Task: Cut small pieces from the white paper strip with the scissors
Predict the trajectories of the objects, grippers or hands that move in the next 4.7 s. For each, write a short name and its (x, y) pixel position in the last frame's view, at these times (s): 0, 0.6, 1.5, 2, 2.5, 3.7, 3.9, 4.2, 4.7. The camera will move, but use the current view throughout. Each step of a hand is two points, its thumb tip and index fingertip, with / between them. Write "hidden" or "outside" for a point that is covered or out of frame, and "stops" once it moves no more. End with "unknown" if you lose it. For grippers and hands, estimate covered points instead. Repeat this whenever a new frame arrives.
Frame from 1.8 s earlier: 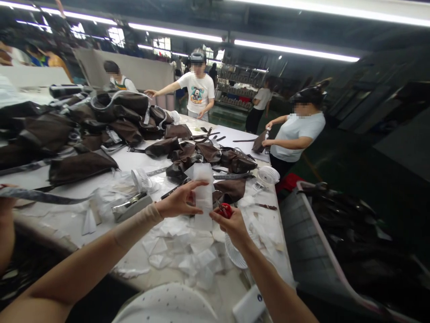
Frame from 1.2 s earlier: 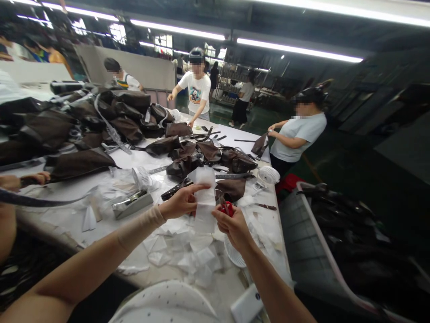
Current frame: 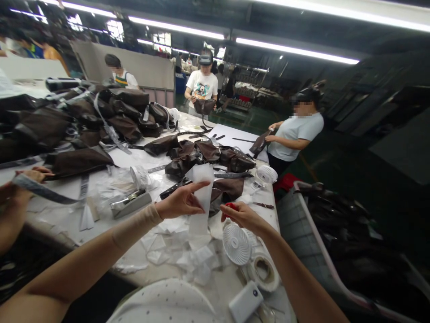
red-handled scissors: (230, 208) (220, 207) (216, 203) (211, 201) (204, 198) (198, 201) (197, 203) (197, 204) (192, 205)
white paper strip: (202, 195) (204, 195) (200, 195) (197, 189) (195, 184) (188, 192) stops
right hand: (221, 205)/(223, 221) (210, 205)/(216, 219) (205, 204)/(214, 217) unknown

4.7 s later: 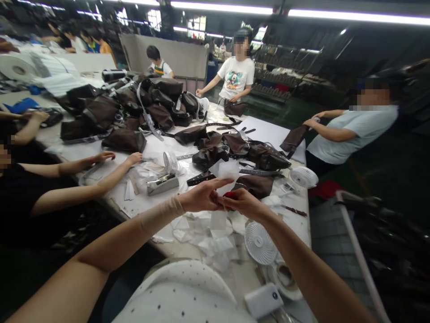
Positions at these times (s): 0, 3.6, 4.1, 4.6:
red-handled scissors: (229, 196) (223, 233) (232, 230) (241, 227)
left hand: (227, 209)/(234, 180) (197, 211)/(197, 213) unknown
right hand: (218, 198)/(229, 209) (217, 228)/(217, 235) unknown

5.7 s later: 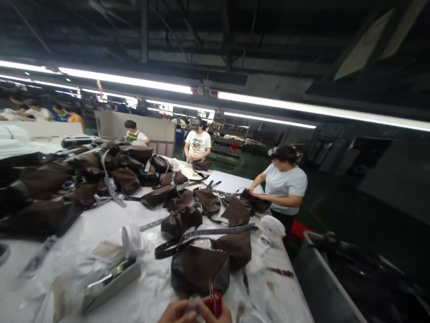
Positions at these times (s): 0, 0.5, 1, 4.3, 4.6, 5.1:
red-handled scissors: (215, 301) (216, 306) (218, 311) hidden hidden (209, 301)
long white paper strip: (195, 307) (195, 318) outside hidden (183, 290) (189, 322)

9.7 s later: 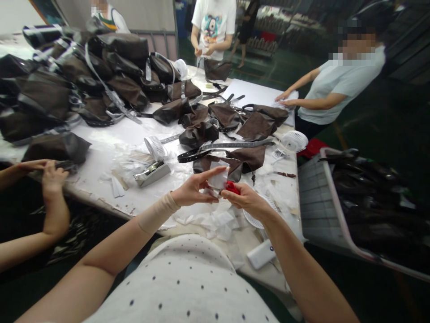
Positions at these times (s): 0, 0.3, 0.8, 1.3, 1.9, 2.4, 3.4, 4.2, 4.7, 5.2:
red-handled scissors: (230, 188) (226, 191) (239, 176) (236, 173) (237, 186) (231, 185) (231, 183) (236, 163) (244, 161) (245, 168)
left hand: (218, 202)/(226, 166) (217, 193)/(220, 158) (217, 187)/(225, 174) (216, 187)/(217, 162) (215, 189)/(219, 162) (217, 191)/(221, 163) (220, 193)/(224, 162) (213, 181)/(222, 177) (213, 191)/(215, 168) (217, 193)/(222, 175)
right hand: (222, 192)/(225, 197) (214, 196)/(218, 196) (222, 178)/(226, 180) (222, 174)/(229, 178) (235, 180)/(230, 195) (227, 179)/(225, 195) (221, 184)/(224, 192) (220, 165)/(226, 173) (223, 163)/(231, 169) unknown

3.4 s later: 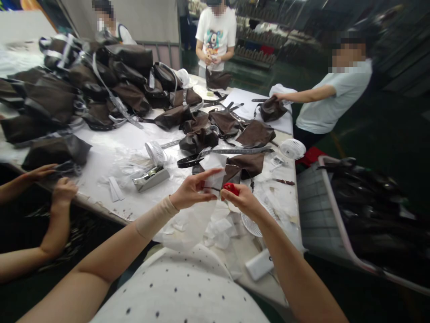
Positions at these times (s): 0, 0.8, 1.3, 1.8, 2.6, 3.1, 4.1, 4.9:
red-handled scissors: (229, 189) (234, 170) (242, 168) (243, 175) (244, 188) (239, 188) (236, 186) (229, 183)
long white paper strip: (213, 178) (213, 180) (218, 176) (215, 179) (213, 170) (216, 170) (216, 171) (219, 166)
left hand: (217, 200)/(222, 169) (211, 188)/(220, 183) (211, 197)/(213, 175) (215, 199)/(220, 182) (217, 194)/(218, 168) (220, 192)/(224, 167) (219, 194)/(225, 165) (222, 196)/(229, 167)
right hand: (219, 191)/(222, 199) (219, 172)/(224, 179) (221, 169)/(229, 175) unknown

